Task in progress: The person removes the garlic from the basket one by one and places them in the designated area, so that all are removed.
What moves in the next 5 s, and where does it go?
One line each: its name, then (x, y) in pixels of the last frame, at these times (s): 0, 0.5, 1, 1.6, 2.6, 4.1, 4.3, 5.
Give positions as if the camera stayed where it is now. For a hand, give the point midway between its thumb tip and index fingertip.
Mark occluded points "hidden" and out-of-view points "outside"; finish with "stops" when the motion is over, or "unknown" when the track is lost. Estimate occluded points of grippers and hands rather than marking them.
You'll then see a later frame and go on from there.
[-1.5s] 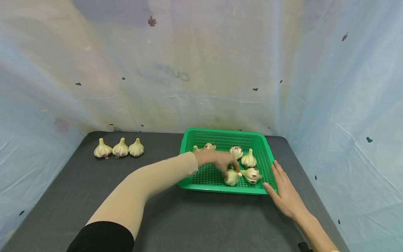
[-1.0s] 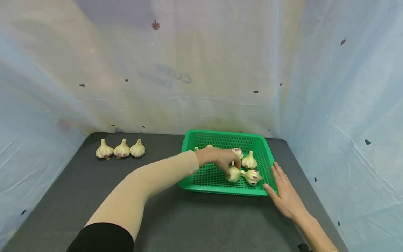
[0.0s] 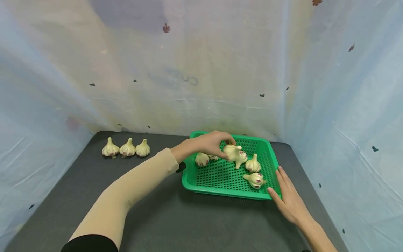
white garlic bulb: (232, 153) (219, 147) (201, 141) (171, 135) (160, 147) stops
left hand: (230, 153) (218, 147) (199, 141) (170, 134) (157, 147) (165, 133) (177, 134) (207, 148)

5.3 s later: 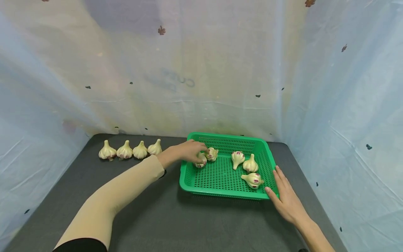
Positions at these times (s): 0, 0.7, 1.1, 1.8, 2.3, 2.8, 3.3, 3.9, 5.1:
purple-streaked garlic bulb: (200, 161) (200, 162) (201, 162) (206, 157) (205, 152) (190, 144) (169, 145) (141, 152) (87, 177)
left hand: (204, 159) (201, 164) (202, 164) (207, 159) (204, 153) (189, 143) (167, 144) (138, 152) (84, 177)

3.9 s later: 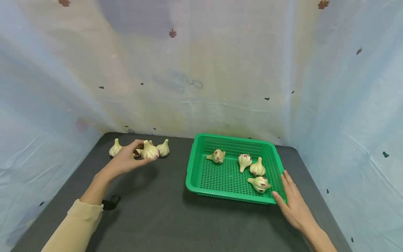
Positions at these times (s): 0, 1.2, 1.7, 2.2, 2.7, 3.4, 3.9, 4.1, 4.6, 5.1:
purple-streaked garlic bulb: (150, 151) (97, 174) (99, 170) (99, 170) (99, 170) (95, 175) (92, 181) stops
left hand: (147, 151) (95, 173) (97, 168) (97, 168) (98, 167) (117, 144) (176, 135) (202, 140) (247, 160) (262, 176)

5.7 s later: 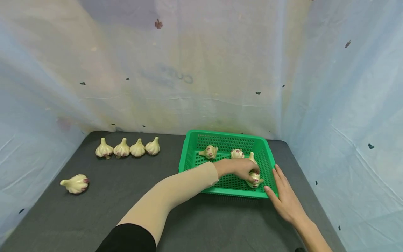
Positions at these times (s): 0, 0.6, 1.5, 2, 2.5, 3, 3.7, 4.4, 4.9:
purple-spotted garlic bulb: (254, 180) (252, 181) (249, 168) (240, 159) (216, 150) (179, 147) (122, 162) (98, 183) (98, 183)
left hand: (256, 179) (256, 181) (252, 168) (243, 157) (217, 148) (177, 144) (121, 160) (102, 181) (101, 183)

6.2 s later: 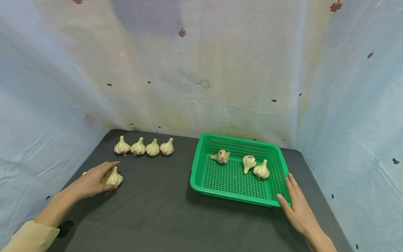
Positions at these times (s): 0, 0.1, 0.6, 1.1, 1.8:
left hand: (116, 175) (116, 174) (128, 155) (172, 138) (245, 141)

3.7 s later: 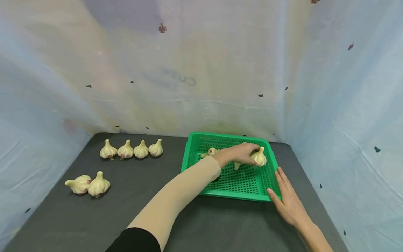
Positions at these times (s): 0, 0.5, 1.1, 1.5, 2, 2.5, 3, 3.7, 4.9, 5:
white garlic bulb: (259, 158) (259, 152) (237, 156) (211, 154) (176, 164) (143, 166) (124, 180) (117, 188) (118, 185) (119, 185)
left hand: (258, 158) (258, 153) (235, 157) (210, 156) (174, 166) (139, 170) (122, 181) (116, 191) (120, 182) (122, 180)

